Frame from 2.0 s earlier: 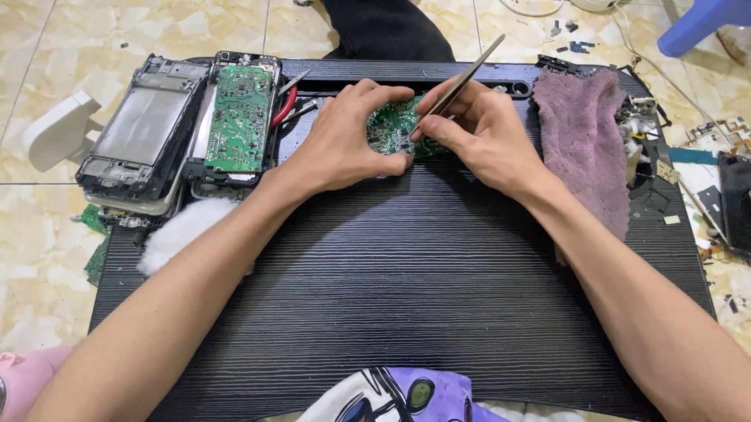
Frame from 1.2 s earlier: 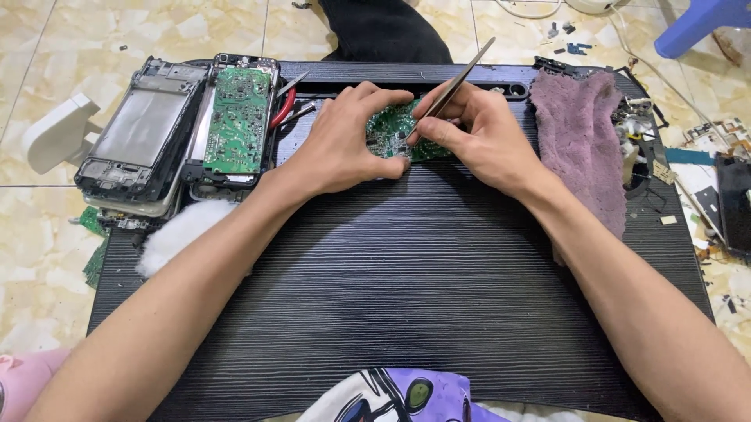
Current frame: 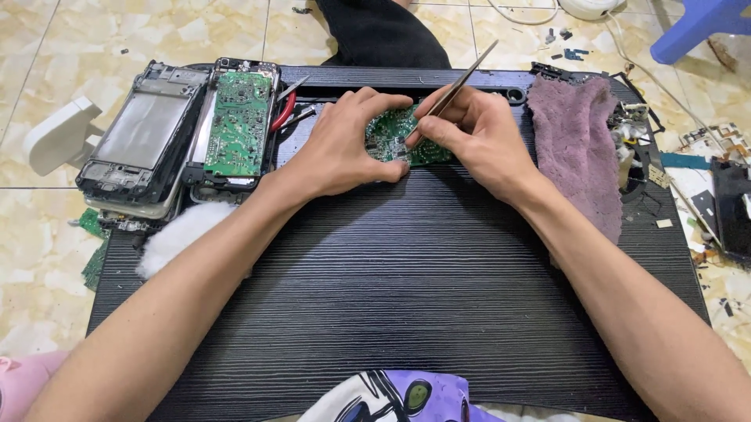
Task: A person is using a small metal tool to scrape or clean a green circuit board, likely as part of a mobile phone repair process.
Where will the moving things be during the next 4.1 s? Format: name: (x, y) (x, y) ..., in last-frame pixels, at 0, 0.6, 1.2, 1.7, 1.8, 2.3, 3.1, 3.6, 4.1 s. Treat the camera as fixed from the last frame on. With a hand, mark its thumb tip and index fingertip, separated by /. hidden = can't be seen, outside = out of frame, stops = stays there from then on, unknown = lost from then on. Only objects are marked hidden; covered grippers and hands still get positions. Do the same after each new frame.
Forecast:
right hand: (417, 125)/(411, 112) (417, 130)/(410, 115) (416, 130)/(410, 116) (415, 131)/(409, 118) (419, 125)/(412, 113) (419, 125)/(412, 114) (429, 129)/(435, 112) (418, 122)/(415, 118) (417, 119)/(416, 125)

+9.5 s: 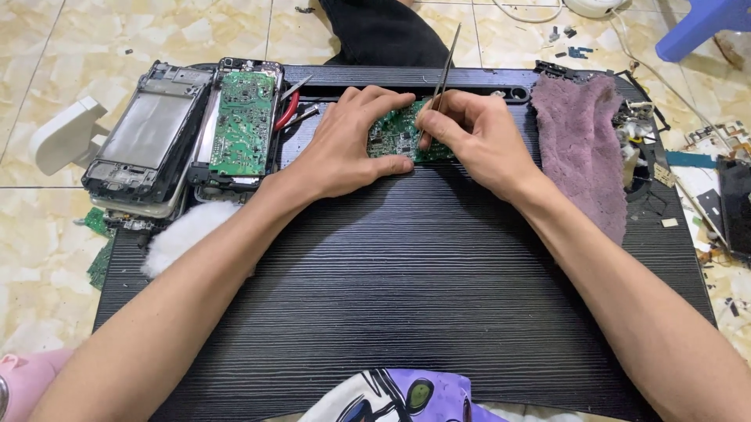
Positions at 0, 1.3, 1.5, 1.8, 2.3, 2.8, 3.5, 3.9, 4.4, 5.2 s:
metal tweezers: (441, 84) (450, 81) (448, 82) (449, 81) (456, 80) (451, 78) (459, 78) (457, 78) (463, 76) (477, 107)
left hand: (412, 169)/(413, 100) (414, 170)/(415, 101) (413, 169)/(416, 100) (413, 168)/(416, 100) (414, 170)/(416, 101) (414, 169)/(415, 99) (414, 168)/(415, 101) (416, 169)/(415, 99) (416, 170)/(416, 101) (397, 157)/(403, 75)
right hand: (417, 113)/(420, 137) (428, 107)/(426, 127) (426, 108)/(423, 128) (427, 105)/(424, 125) (431, 102)/(426, 122) (429, 102)/(424, 122) (435, 101)/(427, 116) (431, 102)/(426, 117) (437, 97)/(431, 113) (439, 118)/(447, 109)

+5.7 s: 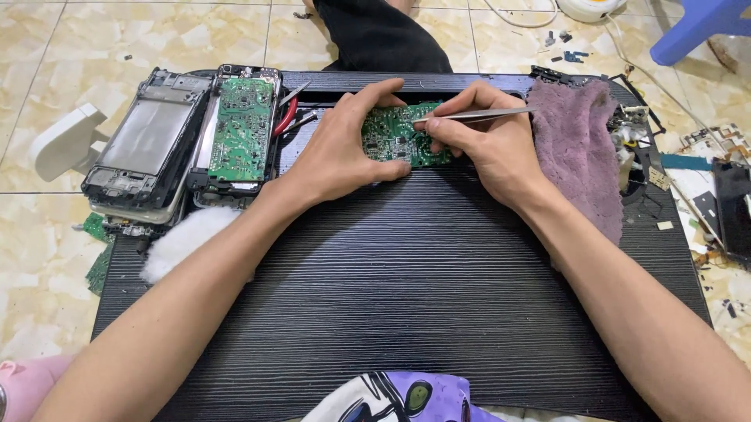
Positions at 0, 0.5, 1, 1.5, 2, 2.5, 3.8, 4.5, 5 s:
metal tweezers: (472, 116) (473, 122) (465, 125) (465, 125) (466, 124) (460, 126) (467, 126) (462, 129) (456, 136)
left hand: (401, 171)/(400, 80) (416, 168)/(398, 87) (417, 168)/(400, 100) (418, 167)/(401, 101) (418, 168)/(401, 102) stops
right hand: (431, 127)/(442, 119) (417, 127)/(431, 116) (412, 133)/(422, 120) (412, 133)/(426, 123) (411, 132)/(425, 122) (410, 131)/(424, 122) (415, 124)/(425, 120) (414, 127)/(424, 122) (411, 130)/(423, 125)

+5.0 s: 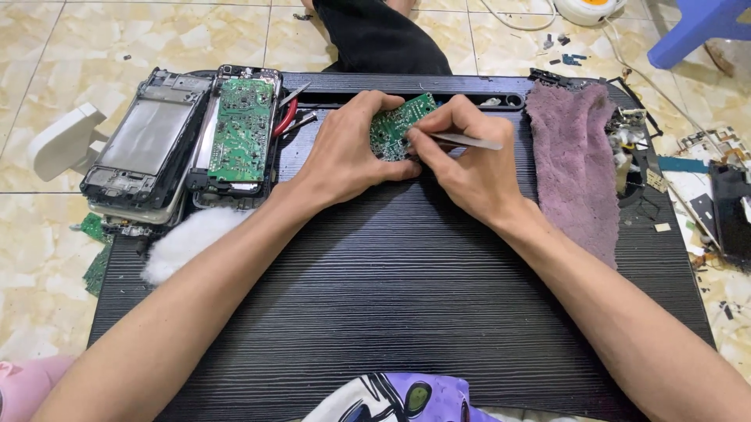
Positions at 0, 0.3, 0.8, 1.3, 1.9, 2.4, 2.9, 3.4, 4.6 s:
metal tweezers: (455, 138) (462, 131) (456, 135) (452, 142) (455, 137) (453, 131) (460, 137) (458, 147) (456, 155)
right hand: (410, 132)/(422, 127) (413, 129)/(423, 126) (410, 133)/(420, 126) (406, 135)/(419, 133) (409, 133)/(421, 128) (406, 127)/(420, 124) (414, 129)/(432, 128) (413, 133)/(431, 144) (415, 137)/(429, 152)

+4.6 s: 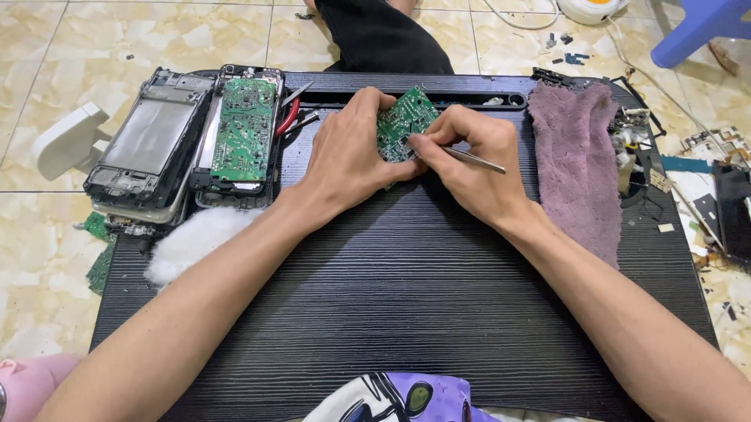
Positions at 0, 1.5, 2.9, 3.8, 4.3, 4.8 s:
right hand: (417, 136)/(431, 152) (409, 141)/(427, 154) (413, 142)/(420, 144) stops

